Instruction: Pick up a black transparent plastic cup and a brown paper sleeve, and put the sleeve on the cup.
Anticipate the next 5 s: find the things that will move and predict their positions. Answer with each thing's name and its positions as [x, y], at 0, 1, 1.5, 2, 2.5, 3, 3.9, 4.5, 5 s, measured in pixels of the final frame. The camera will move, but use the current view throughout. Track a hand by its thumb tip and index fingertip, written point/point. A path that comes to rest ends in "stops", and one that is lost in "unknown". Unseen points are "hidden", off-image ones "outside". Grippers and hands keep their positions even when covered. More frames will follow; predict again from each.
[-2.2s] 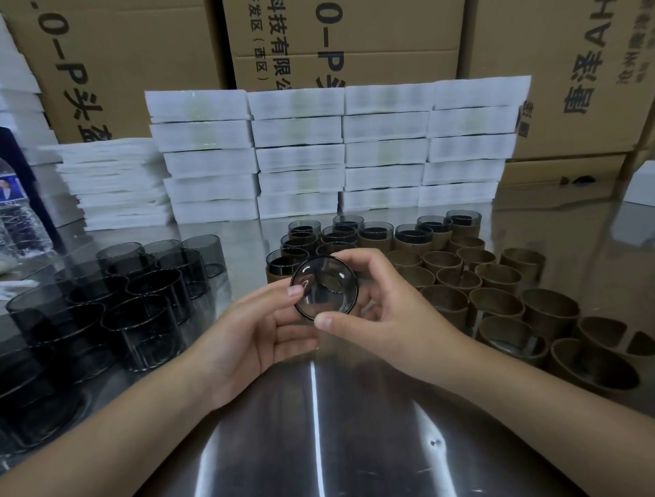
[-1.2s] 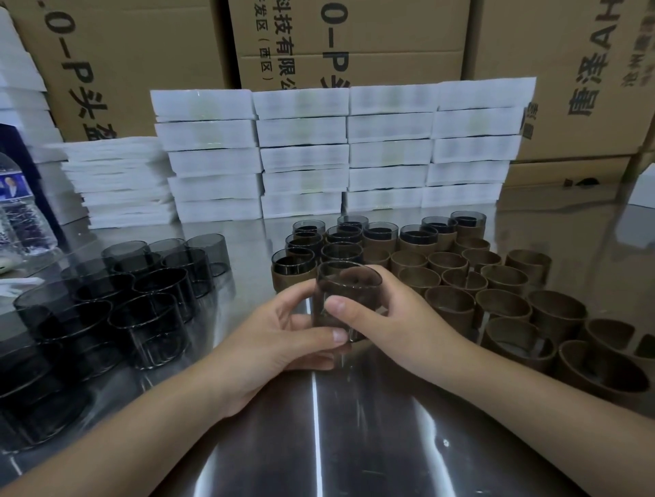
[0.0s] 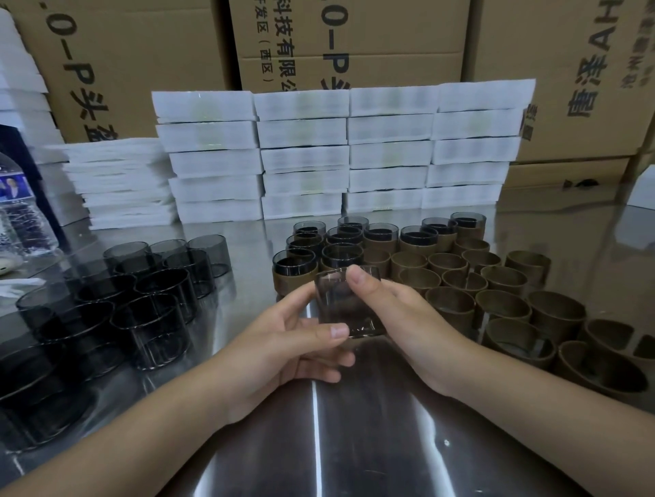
black transparent plastic cup: [349, 302] [347, 308] [344, 307] [349, 298] [347, 304] [348, 297] [332, 284] [337, 295] [346, 297]
left hand: [355, 341]/[361, 289] [367, 359]/[354, 288] [359, 346]/[340, 286] [348, 338]/[354, 289] [355, 338]/[352, 296] [344, 325]/[359, 298] [326, 305]/[345, 297] [311, 274]/[338, 324] [319, 281]/[348, 332]
right hand: [341, 270]/[320, 297] [322, 314]/[330, 299] [338, 285]/[328, 292] [348, 262]/[324, 288] [345, 285]/[343, 283] [356, 267]/[335, 287] [362, 260]/[337, 275] [317, 327]/[331, 249] [319, 326]/[328, 264]

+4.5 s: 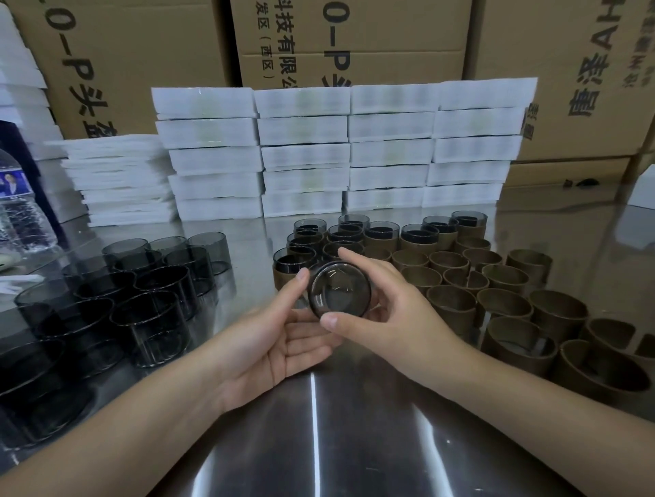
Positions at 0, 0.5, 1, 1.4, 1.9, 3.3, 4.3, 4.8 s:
black transparent plastic cup: [339, 292] [348, 294] [355, 301] [357, 304] [355, 305] [328, 308] [322, 308] [321, 310]
brown paper sleeve: [520, 344] [520, 344] [520, 344] [520, 344] [520, 344] [520, 344] [408, 315] [399, 315]
left hand: [313, 271]/[339, 321] [321, 278]/[350, 330] [330, 282]/[353, 341] [335, 287]/[360, 350] [335, 289]/[362, 345] [338, 312]/[343, 303] [325, 302]/[338, 309] [339, 314]/[335, 299]
right hand: [318, 325]/[332, 246] [321, 323]/[330, 262] [333, 302]/[329, 267] [335, 287]/[333, 270] [352, 273]/[338, 268] [399, 265]/[436, 288] [421, 345]/[433, 332] [370, 328]/[403, 314]

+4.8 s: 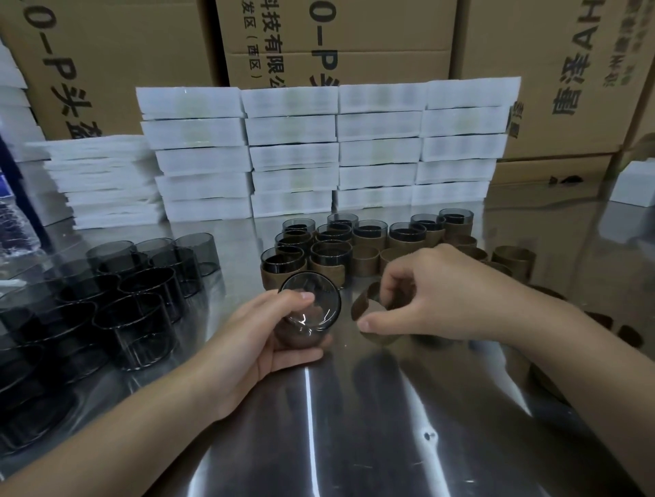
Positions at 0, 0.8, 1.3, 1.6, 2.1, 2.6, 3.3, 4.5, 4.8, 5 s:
black transparent plastic cup: [306, 308] [310, 307] [308, 303] [305, 298] [300, 296] [316, 289] [326, 291] stops
brown paper sleeve: [381, 312] [336, 293] [323, 292] [318, 287] [321, 287] [316, 283] [319, 292] [314, 305] [319, 306] [320, 295]
left hand: [324, 312]/[321, 298] [297, 268]/[332, 277] [308, 292]/[327, 275] [305, 294]/[310, 264] [326, 313]/[309, 261] [319, 294]/[311, 251] [309, 276]/[319, 251] [289, 303]/[322, 276] [297, 304]/[318, 283] [304, 295]/[322, 279]
right hand: [355, 326]/[389, 311] [322, 332]/[310, 241] [310, 321]/[313, 237] [325, 292]/[307, 270] [336, 286]/[317, 267] [345, 257]/[321, 282] [346, 258]/[318, 283] [350, 281]/[328, 292] [346, 286]/[323, 293] [351, 282]/[326, 292]

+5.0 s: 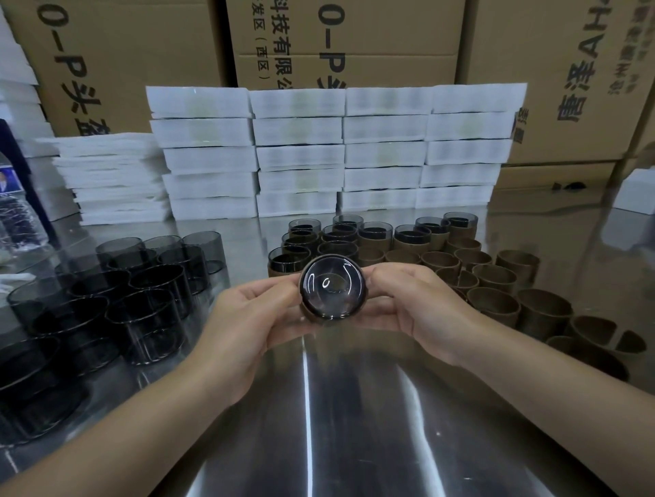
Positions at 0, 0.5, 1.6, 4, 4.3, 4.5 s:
black transparent plastic cup: [333, 288] [333, 288] [331, 290] [300, 269] stops
brown paper sleeve: [332, 294] [333, 291] [349, 295] [300, 280] stops
left hand: [313, 294]/[331, 278] [305, 296]/[327, 280] [303, 318]/[335, 288] unknown
right hand: [361, 282]/[334, 292] [359, 288]/[338, 285] [358, 282]/[343, 291] [197, 295]/[157, 255] [143, 327]/[125, 280] [153, 325]/[158, 318]

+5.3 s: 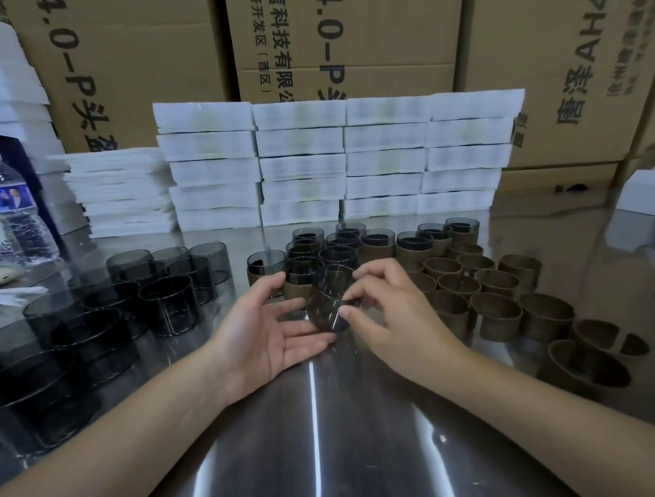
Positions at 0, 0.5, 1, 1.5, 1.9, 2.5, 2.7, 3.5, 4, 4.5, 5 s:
black transparent plastic cup: [333, 298] [330, 313] [334, 318] [355, 322] [361, 321] [362, 326] [364, 330] [358, 314] [351, 311] [344, 308] [343, 310]
left hand: [293, 277]/[319, 301] [306, 284]/[338, 300] [314, 297]/[339, 298] [331, 304]/[358, 314] [336, 317]/[360, 328] [332, 328]/[344, 320] [337, 323]/[354, 324] [338, 326]/[356, 314] [330, 315]/[355, 312] [327, 305]/[354, 310] [328, 308]/[353, 315]
right hand: [338, 307]/[339, 302] [323, 346]/[318, 343] [324, 356]/[327, 263] [323, 361]/[321, 288] [321, 354]/[324, 291] [325, 339]/[325, 299] [331, 316]/[327, 300] [365, 281]/[348, 282] [372, 288]/[342, 283] [372, 314]/[333, 267] [355, 324]/[332, 267]

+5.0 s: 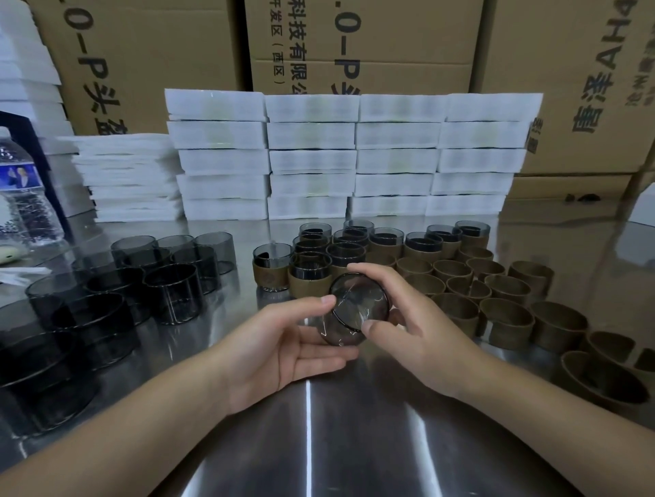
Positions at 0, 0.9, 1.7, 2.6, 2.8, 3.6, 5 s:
black transparent plastic cup: [354, 307] [360, 311] [373, 324] [356, 302] [357, 302] [358, 299] [360, 289]
left hand: [337, 305]/[362, 313] [338, 299]/[367, 301] [355, 372]/[369, 300] [355, 340]/[349, 296] [360, 334]/[350, 278] [354, 311]/[376, 285] [356, 318]/[375, 284]
right hand: [363, 322]/[342, 263] [339, 336]/[349, 280] [360, 286]/[374, 293] [350, 304]/[345, 277] [357, 304]/[345, 278] [379, 271]/[318, 296] [376, 271]/[318, 297]

